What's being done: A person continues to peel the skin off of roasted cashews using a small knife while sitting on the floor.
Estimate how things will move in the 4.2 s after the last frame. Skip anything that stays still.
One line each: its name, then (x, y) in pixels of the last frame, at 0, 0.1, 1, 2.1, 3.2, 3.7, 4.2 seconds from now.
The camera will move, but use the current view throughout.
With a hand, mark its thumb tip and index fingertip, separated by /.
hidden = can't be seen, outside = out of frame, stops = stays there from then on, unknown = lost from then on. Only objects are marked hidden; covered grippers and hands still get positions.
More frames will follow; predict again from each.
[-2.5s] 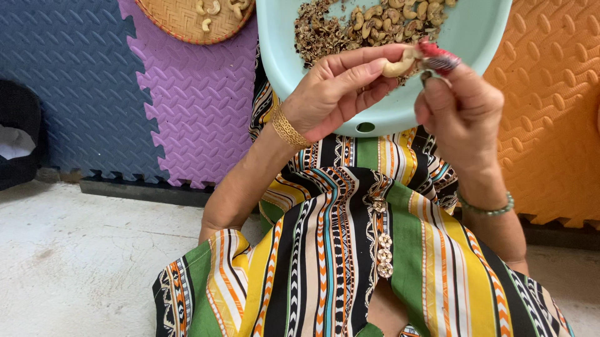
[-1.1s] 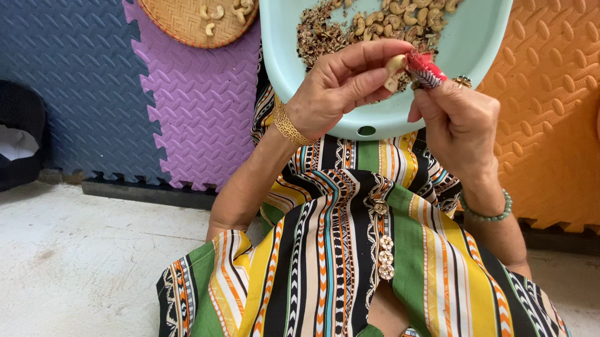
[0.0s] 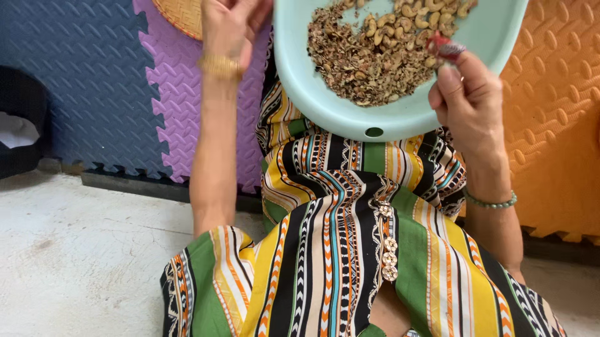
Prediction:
small knife: (438, 67) (431, 69) (436, 73) (444, 82) (435, 89) (437, 86) (437, 79)
right hand: (442, 67)/(435, 44) (431, 77)/(422, 77) (443, 76)/(431, 60) (448, 86)/(444, 52) (444, 93)/(436, 65) (443, 92)/(434, 94) (443, 92)/(433, 92)

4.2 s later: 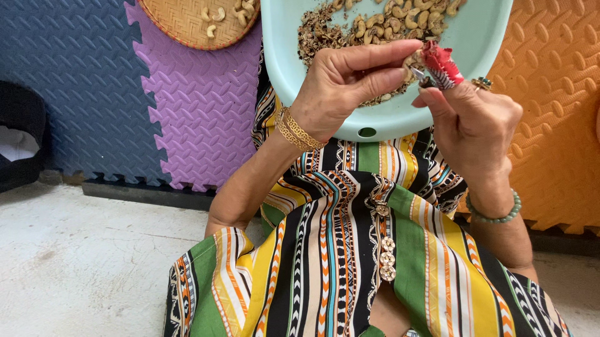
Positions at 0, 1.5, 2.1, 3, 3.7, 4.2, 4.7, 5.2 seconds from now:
small knife: (424, 81) (421, 75) (423, 79) (426, 86) (414, 89) (412, 92) (415, 91) (417, 89)
cashew nut: (413, 64) (411, 66) (414, 67) (408, 51) (413, 63) (412, 67) (418, 62) (421, 61)
left hand: (404, 78)/(415, 47) (403, 78)/(415, 46) (407, 75)/(417, 41) (395, 53)/(403, 31) (393, 75)/(406, 49) (395, 76)/(407, 50) (397, 76)/(406, 49) (399, 80)/(405, 53)
right hand: (430, 93)/(421, 93) (436, 83)/(425, 73) (453, 77)/(430, 57) (433, 88)/(425, 71) (420, 97)/(425, 58) (417, 99)/(412, 92) (421, 97)/(428, 84) (420, 93)/(420, 77)

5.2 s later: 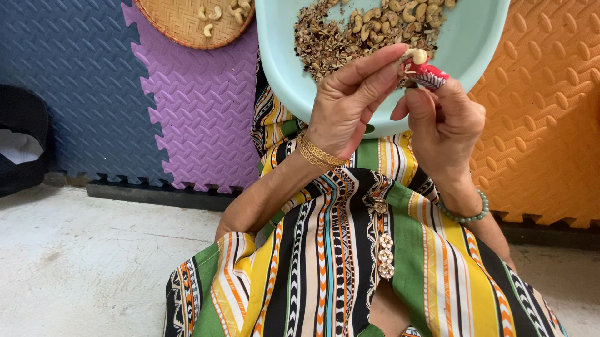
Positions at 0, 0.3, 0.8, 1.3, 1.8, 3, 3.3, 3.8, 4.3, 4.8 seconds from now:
small knife: (412, 85) (415, 86) (434, 97) (421, 90) (419, 85) (429, 87) (412, 83) (406, 85) (409, 80) (447, 83)
cashew nut: (414, 56) (417, 53) (421, 61) (414, 64) (410, 69) (405, 50) (401, 54) (401, 57) (398, 63) (402, 56)
left hand: (393, 76)/(398, 49) (398, 78)/(406, 43) (405, 84)/(412, 48) (402, 82)/(408, 53) (401, 83)/(402, 56) (389, 75)/(391, 38) (395, 80)/(396, 46) (395, 86)/(396, 52) (394, 86)/(395, 52) (381, 80)/(399, 41)
right hand: (415, 89)/(414, 73) (423, 88)/(420, 64) (440, 101)/(444, 92) (426, 97)/(418, 80) (425, 89)/(419, 74) (437, 89)/(442, 68) (417, 89)/(408, 76) (412, 92)/(405, 83) (414, 83)/(411, 66) (452, 84)/(447, 78)

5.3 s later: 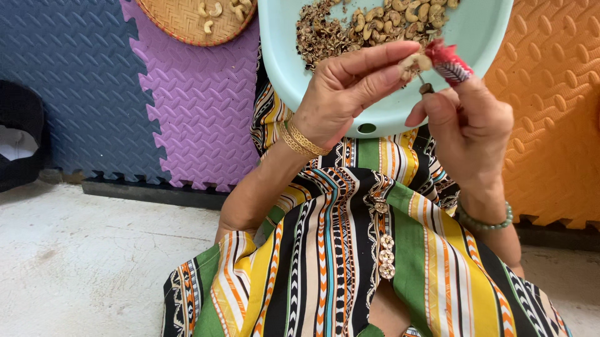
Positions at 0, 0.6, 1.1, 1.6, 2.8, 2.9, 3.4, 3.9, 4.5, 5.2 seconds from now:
small knife: (426, 88) (426, 89) (424, 82) hidden (422, 96) (421, 96) (418, 95) (416, 91) (418, 83) (436, 66)
cashew nut: (415, 64) (419, 67) (416, 57) (409, 63) (413, 77) (413, 77) (410, 79) (410, 69) (400, 59) hidden
left hand: (398, 76)/(411, 48) (404, 81)/(416, 53) (401, 74)/(411, 46) (407, 75)/(413, 46) (394, 78)/(409, 57) (395, 80)/(410, 58) (391, 82)/(407, 61) (389, 76)/(403, 51) (385, 67)/(400, 39) outside
right hand: (432, 92)/(436, 53) (434, 90)/(433, 45) (430, 91)/(433, 61) (440, 89)/(417, 87) (432, 97)/(422, 56) (431, 97)/(422, 55) (425, 101)/(417, 59) (418, 96)/(424, 58) (424, 89)/(409, 96) (443, 67)/(427, 49)

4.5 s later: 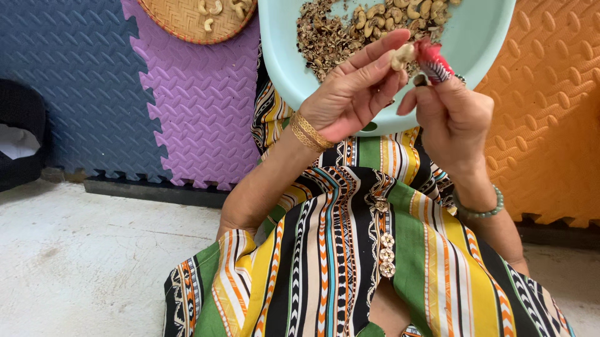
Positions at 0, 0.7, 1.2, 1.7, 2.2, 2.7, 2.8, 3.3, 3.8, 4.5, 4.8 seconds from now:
small knife: (420, 81) (438, 64) (447, 64) (450, 61) (446, 67) (431, 76) (434, 77) (432, 81) (494, 74) (430, 88) (429, 89)
cashew nut: hidden hidden hidden hidden (401, 14) (410, 40) (411, 42) hidden hidden (414, 58) (419, 60)
left hand: (387, 65)/(402, 36) outside unknown
right hand: (426, 87)/(411, 94) (445, 65)/(430, 46) (453, 62)/(438, 47) (457, 61)/(442, 44) (452, 69)/(447, 35) (440, 79)/(436, 40) (444, 78)/(441, 38) (441, 83)/(433, 50) (459, 70)/(471, 76) (435, 94)/(435, 55) (437, 93)/(442, 51)

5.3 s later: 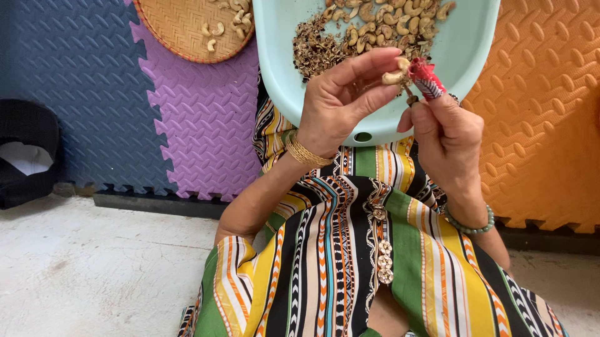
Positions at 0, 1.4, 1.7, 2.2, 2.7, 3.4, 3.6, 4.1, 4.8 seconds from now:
small knife: (412, 99) (417, 84) (428, 85) (407, 96) (405, 95) (424, 86) (416, 91) (407, 94) (411, 89)
left hand: (394, 94)/(393, 54) (403, 90)/(396, 67) (384, 75)/(390, 45) (391, 96)/(397, 53) (389, 95)/(393, 56) (393, 98)/(405, 55) (391, 93)/(405, 49) (392, 94)/(398, 51) (397, 91)/(400, 46)
right hand: (419, 107)/(413, 77) (423, 89)/(419, 66) (437, 87)/(421, 71) (415, 100)/(403, 94) (410, 99)/(404, 76) (431, 85)/(416, 67) (421, 93)/(414, 72) (412, 97)/(407, 93) (415, 91)/(412, 66)

